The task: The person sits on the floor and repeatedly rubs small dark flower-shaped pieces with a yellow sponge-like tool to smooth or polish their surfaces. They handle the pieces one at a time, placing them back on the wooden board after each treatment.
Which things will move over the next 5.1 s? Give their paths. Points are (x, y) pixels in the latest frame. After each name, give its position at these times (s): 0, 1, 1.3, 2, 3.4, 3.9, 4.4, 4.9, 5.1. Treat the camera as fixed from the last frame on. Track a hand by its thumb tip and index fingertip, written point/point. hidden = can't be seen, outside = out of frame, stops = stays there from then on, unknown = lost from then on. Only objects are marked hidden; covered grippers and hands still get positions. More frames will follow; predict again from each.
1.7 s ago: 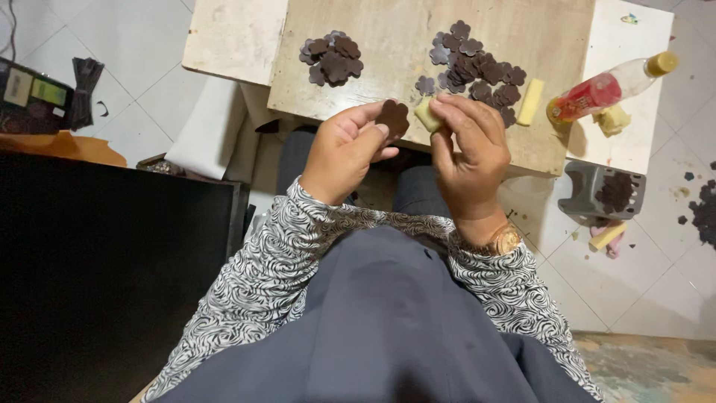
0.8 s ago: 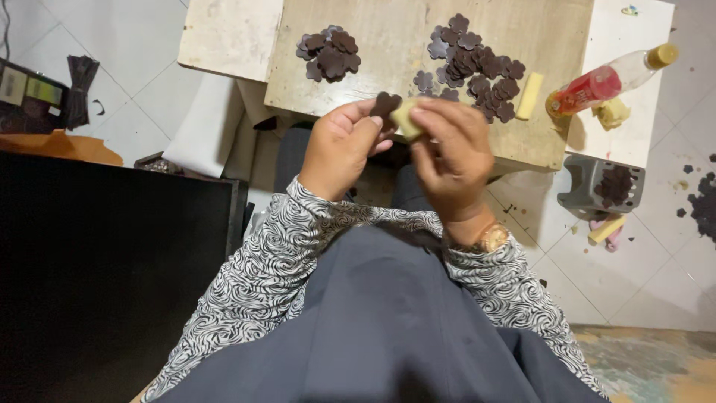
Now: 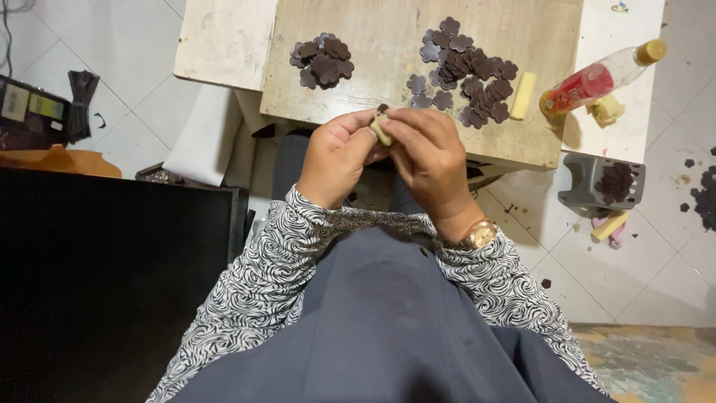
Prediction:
dark brown flower-shaped piece: (381, 113) (379, 118) (374, 133) (372, 124) (378, 128) (373, 124) stops
small folded yellow sponge: (381, 130) (418, 118) (392, 127) (383, 128) (399, 127) stops
left hand: (375, 124)/(391, 114) (367, 122)/(379, 109) (364, 127)/(384, 112) (369, 128)/(369, 95) (368, 131)/(372, 102) (363, 127)/(366, 99) (365, 128)/(369, 102) (367, 131)/(373, 108) (367, 131)/(372, 109)
right hand: (393, 138)/(392, 121) (426, 129)/(427, 108) (404, 145)/(401, 118) (393, 137)/(387, 119) (404, 138)/(401, 120) (406, 138)/(403, 115) (404, 138)/(400, 116) stops

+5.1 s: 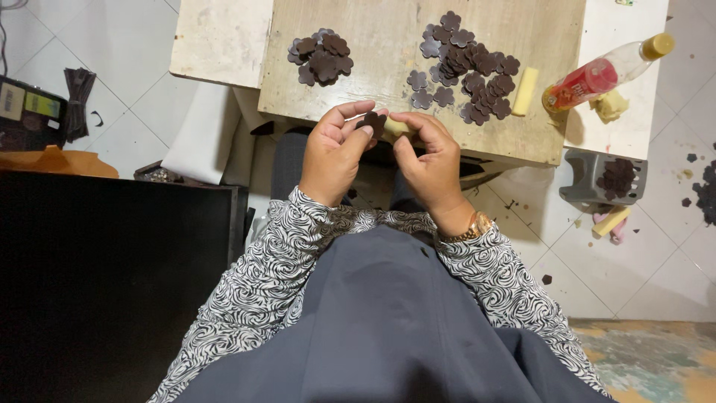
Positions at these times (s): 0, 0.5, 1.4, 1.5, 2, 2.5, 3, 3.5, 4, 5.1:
dark brown flower-shaped piece: (371, 125) (370, 126) (369, 128) (368, 128) (367, 130) (366, 130) (364, 130) (367, 130) hidden (385, 138)
small folded yellow sponge: (396, 129) (394, 129) (392, 132) (392, 132) (391, 134) (390, 135) (388, 134) (391, 133) (368, 134) (396, 137)
left hand: (367, 129)/(372, 106) (366, 131)/(372, 107) (366, 131)/(372, 109) (366, 132)/(371, 109) (365, 134)/(370, 111) (364, 134)/(369, 112) (363, 134)/(367, 112) (360, 134)/(369, 110) (373, 136)/(388, 126) (378, 135)/(384, 127)
right hand: (402, 138)/(398, 115) (399, 139)/(394, 117) (396, 141)/(392, 120) (397, 141)/(393, 120) (396, 143)/(391, 121) (394, 144)/(390, 124) (392, 145)/(388, 125) (397, 144)/(391, 124) (392, 144)/(378, 126) (404, 141)/(408, 127)

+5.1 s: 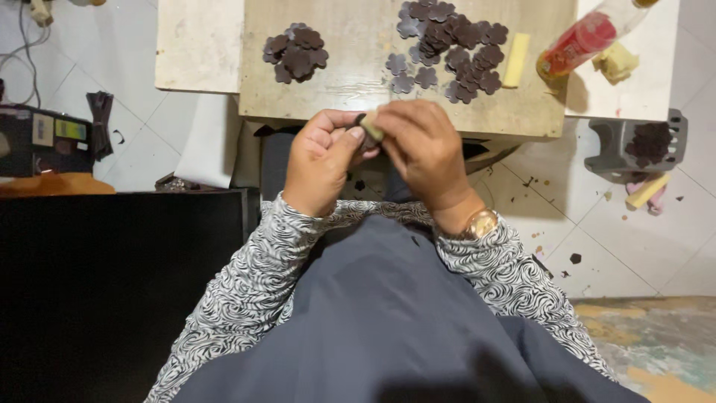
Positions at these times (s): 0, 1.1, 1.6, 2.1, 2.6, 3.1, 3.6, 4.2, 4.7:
small folded yellow sponge: (373, 127) (384, 132) (358, 132) (364, 130) (390, 119) (407, 119) (391, 132) (395, 122) (377, 122)
left hand: (357, 126)/(363, 117) (355, 127)/(363, 113) (349, 131)/(357, 112) (360, 138)/(367, 126) (353, 134)/(360, 119) (358, 134)/(360, 122) (370, 138)/(359, 104) (364, 129)/(375, 105) (359, 137)/(370, 116)
right hand: (383, 129)/(382, 116) (391, 136)/(391, 127) (371, 143)/(365, 125) (369, 131)/(366, 116) (394, 122)/(390, 110) (415, 122)/(412, 103) (390, 142)/(389, 127) (400, 124)/(397, 102) (378, 118)/(367, 109)

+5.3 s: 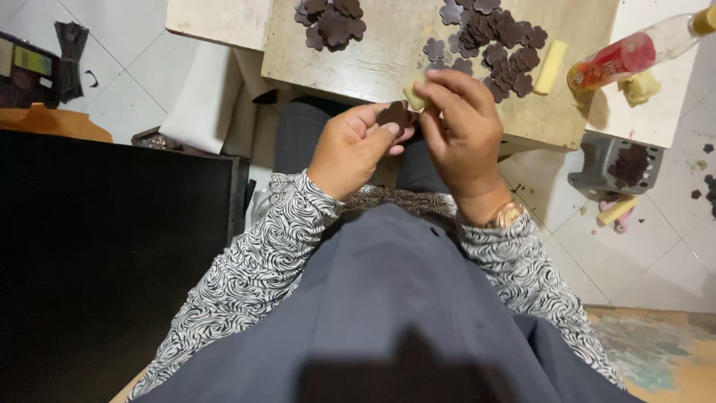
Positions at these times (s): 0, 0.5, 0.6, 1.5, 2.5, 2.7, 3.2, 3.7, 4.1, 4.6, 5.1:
dark brown flower-shaped piece: (394, 118) (386, 116) (384, 121) (386, 120) (382, 130) (394, 118) (382, 111) (387, 116) (389, 120) (385, 117) (383, 114)
small folded yellow sponge: (415, 96) (429, 93) (397, 114) (437, 110) (406, 131) (418, 123) (405, 123) (411, 110) (418, 107) (421, 113) (413, 124)
left hand: (391, 129)/(404, 115) (379, 126)/(394, 113) (387, 122)/(407, 118) (379, 124)/(393, 109) (386, 142)/(378, 87) (399, 130)/(394, 94) (381, 118)/(393, 109) (387, 121)/(402, 109) (382, 127)/(397, 116) (377, 124)/(395, 116) (367, 114)/(387, 120)
right hand: (425, 104)/(422, 82) (445, 112)/(439, 81) (421, 132)/(411, 107) (452, 125)/(451, 100) (411, 137)/(404, 123) (420, 127)/(417, 115) (408, 131)/(404, 113) (424, 126)/(424, 105) (422, 118)/(424, 94) (426, 127)/(427, 100) (422, 133)/(421, 114)

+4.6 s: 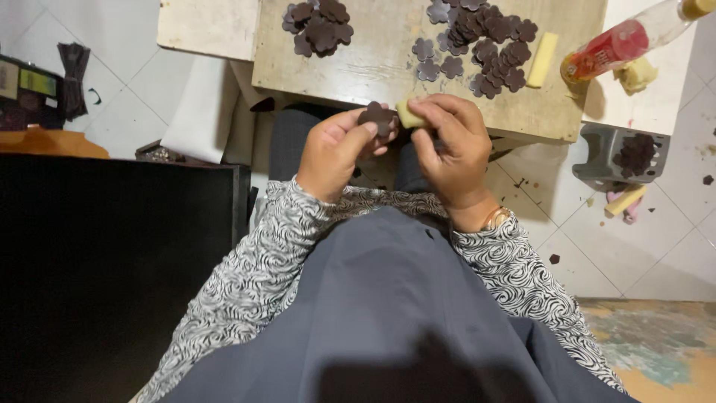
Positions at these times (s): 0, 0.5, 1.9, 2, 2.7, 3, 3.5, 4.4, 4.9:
small folded yellow sponge: (412, 113) (405, 125) (386, 129) (378, 132) (403, 118) (405, 120) (404, 115) (401, 118) (400, 119)
right hand: (418, 127)/(416, 101) (414, 134)/(411, 114) (399, 143)/(394, 123) (391, 146)/(383, 125) (411, 126)/(405, 104) (412, 131)/(406, 110) (412, 128)/(408, 105) (407, 130)/(403, 108) (405, 131)/(402, 110)

